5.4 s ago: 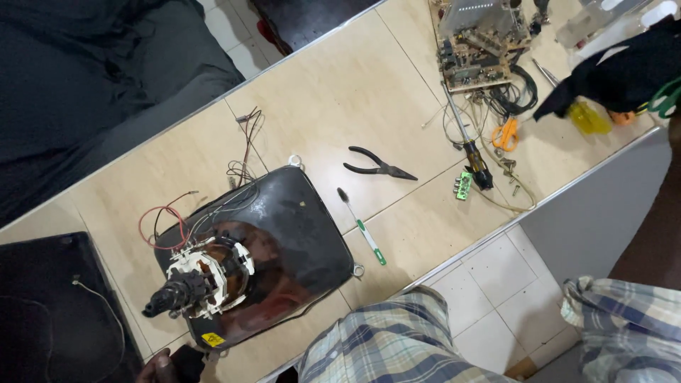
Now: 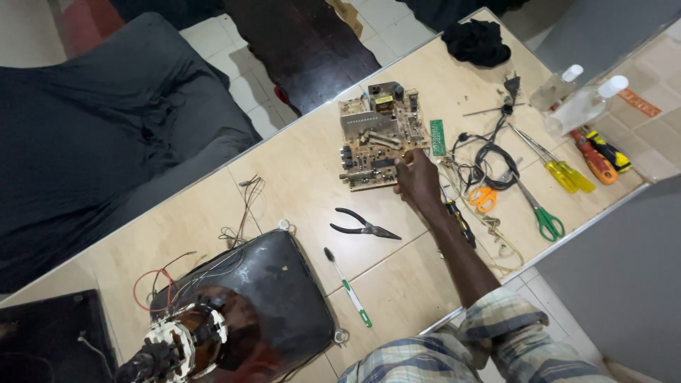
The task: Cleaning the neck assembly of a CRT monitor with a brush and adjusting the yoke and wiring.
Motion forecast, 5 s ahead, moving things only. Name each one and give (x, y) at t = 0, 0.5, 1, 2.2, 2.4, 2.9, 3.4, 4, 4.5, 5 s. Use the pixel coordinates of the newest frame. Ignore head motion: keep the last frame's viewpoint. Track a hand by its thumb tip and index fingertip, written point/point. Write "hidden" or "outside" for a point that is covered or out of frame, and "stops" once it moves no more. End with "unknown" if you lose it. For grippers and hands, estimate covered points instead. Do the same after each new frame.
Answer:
thin metal rod tool: (484, 111) (478, 115) hidden outside outside outside outside outside (234, 377) outside
right hand: (399, 158)/(403, 162) (486, 109)/(480, 101) (460, 135)/(480, 113) outside outside outside outside outside outside/(248, 382) outside

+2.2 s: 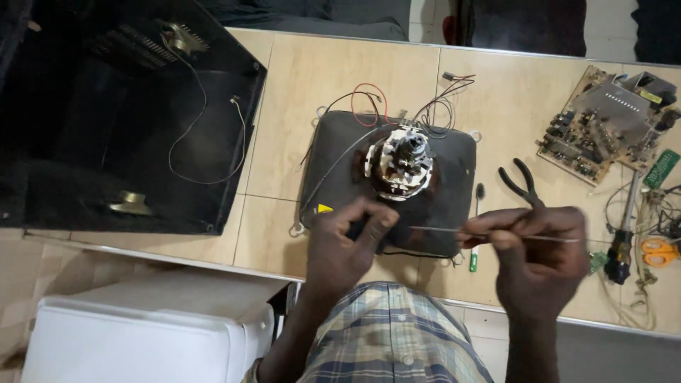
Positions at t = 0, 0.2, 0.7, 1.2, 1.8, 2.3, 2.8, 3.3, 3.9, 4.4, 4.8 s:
small black cleaning cloth: (367, 229) (365, 241) (375, 242) (376, 222) (397, 201) (412, 242) (404, 241) (415, 245) (407, 263) (395, 264) (398, 281)
thin metal rod tool: (492, 234) (448, 250) (427, 253) (428, 240) (452, 214) (459, 217) (444, 215) (456, 256) hidden hidden hidden
left hand: (393, 216)/(393, 222) (392, 241)/(385, 231) (393, 236)/(389, 228) (399, 222)/(389, 208) (381, 203)/(399, 197) (406, 213)/(390, 245) (396, 248)/(407, 228) (370, 243)/(417, 235) (398, 254)/(400, 242) (394, 246)/(383, 247) (399, 274)/(404, 250)
right hand: (497, 230)/(522, 229) (450, 250)/(473, 255) (434, 260)/(426, 261) (439, 259)/(437, 251) (468, 229)/(465, 224) (437, 258)/(450, 231) (458, 237)/(444, 237) (450, 252)/(443, 259) (427, 260)/(430, 289) (413, 280)/(411, 224) (414, 269)/(405, 269)

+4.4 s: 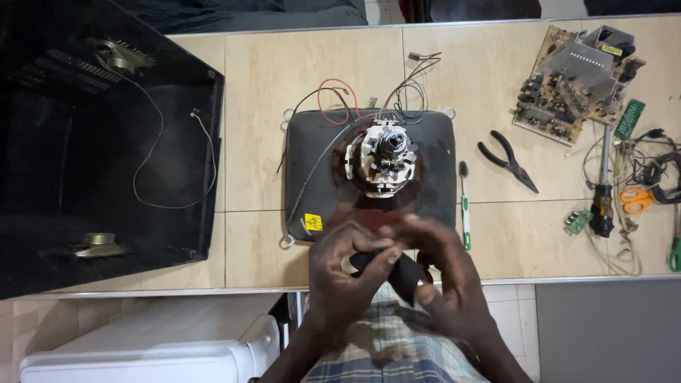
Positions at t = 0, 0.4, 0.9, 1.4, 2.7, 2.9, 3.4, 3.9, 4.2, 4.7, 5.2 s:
small black cleaning cloth: (398, 271) (403, 288) (400, 273) (420, 317) (394, 268) (401, 257) (467, 176) (432, 167) (433, 170) (464, 185) (437, 194)
left hand: (393, 251)/(382, 254) (404, 282)/(405, 255) (385, 258)/(364, 266) (407, 310)/(409, 288) (383, 247)/(366, 258) (377, 242)/(364, 253) (403, 230)/(353, 121) (405, 187)/(364, 118) (405, 180)/(360, 123) (393, 186)/(367, 126) (407, 188)/(361, 113)
right hand: (420, 288)/(407, 224) (417, 270)/(407, 270) (421, 275)/(403, 257) (414, 294)/(408, 305) (405, 277)/(398, 255) (422, 260)/(409, 245) (499, 163)/(470, 165) (479, 153)/(421, 153) (466, 180)/(426, 161) (471, 198)/(468, 175) (446, 214)/(447, 187)

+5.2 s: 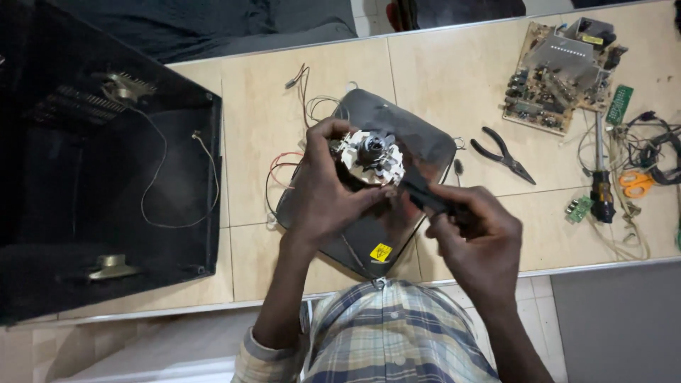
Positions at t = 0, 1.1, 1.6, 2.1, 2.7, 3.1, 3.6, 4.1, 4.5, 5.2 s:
CRT picture tube with yoke: (367, 183) (390, 178) (377, 177) (374, 179) (391, 178) (391, 177) (372, 185) (369, 188) (371, 181) (366, 183)
small black cleaning cloth: (424, 195) (415, 195) (416, 184) (427, 216) (476, 166) (448, 149) (416, 167) (415, 172) (421, 169) (409, 173)
left hand: (395, 191)/(345, 124) (402, 193)/(365, 129) (399, 192)/(365, 126) (396, 193)/(365, 129) (397, 196)/(379, 119) (417, 196)/(373, 125) (395, 191)/(370, 130) (400, 197)/(374, 134) (404, 197)/(375, 127) (391, 192)/(371, 130)
right hand: (435, 213)/(433, 187) (415, 210)/(411, 180) (414, 188)/(411, 166) (442, 219)/(431, 198) (486, 181)/(481, 154) (460, 140)/(434, 147) (443, 149)/(407, 164) (419, 165)/(404, 176) (422, 173)/(407, 172) (432, 159)/(404, 166)

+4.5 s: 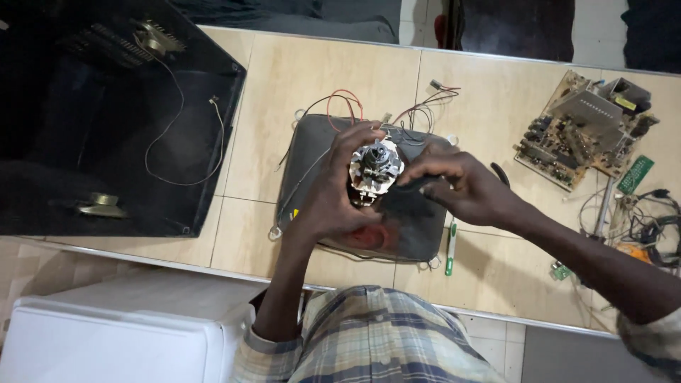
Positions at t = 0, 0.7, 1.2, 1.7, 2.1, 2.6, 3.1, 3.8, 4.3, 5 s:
CRT picture tube with yoke: (365, 187) (358, 187) (361, 189) (381, 188) (396, 181) (401, 179) (385, 184) (390, 193) (375, 191) (376, 191)
small black cleaning cloth: (415, 188) (403, 188) (405, 195) (530, 104) (435, 204) (412, 191) (415, 217) (397, 213) (390, 214) (405, 214)
left hand: (390, 211)/(380, 137) (381, 202)/(375, 138) (378, 201)/(380, 137) (383, 200)/(381, 139) (396, 201)/(387, 136) (401, 202)/(385, 136) (398, 205)/(378, 138) (393, 200)/(374, 141) (390, 205)/(369, 141) (379, 212)/(352, 155)
right hand: (415, 192)/(402, 187) (428, 181)/(400, 181) (429, 182)/(405, 189) (556, 107)/(529, 87) (448, 208)/(446, 187) (405, 195)/(409, 188) (421, 235)/(424, 229) (403, 209)/(407, 205) (403, 210)/(401, 212) (395, 221)/(398, 207)

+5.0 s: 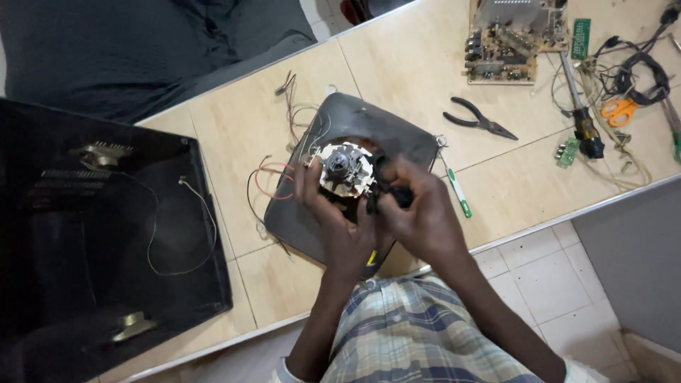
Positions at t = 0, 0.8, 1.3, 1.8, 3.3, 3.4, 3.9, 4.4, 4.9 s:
CRT picture tube with yoke: (351, 184) (373, 168) (375, 169) (364, 180) (332, 196) (332, 199) (331, 196) (332, 193) (324, 190)
small black cleaning cloth: (387, 189) (386, 207) (412, 211) (434, 170) (373, 172) (372, 176) (378, 176) (378, 163) (372, 138)
left hand: (365, 201)/(313, 165) (370, 190)/(318, 169) (366, 185)/(309, 156) (354, 196)/(315, 152) (352, 197)/(308, 155) (351, 194)/(308, 155) (355, 190)/(310, 155) (359, 189)/(311, 151) (352, 187)/(305, 153)
right hand: (382, 200)/(378, 187) (395, 221)/(391, 213) (427, 227)/(422, 211) (449, 176)/(444, 161) (378, 153)/(361, 166) (389, 148)/(361, 162) (384, 151)/(362, 165) (379, 142)/(362, 155) (384, 96)/(360, 121)

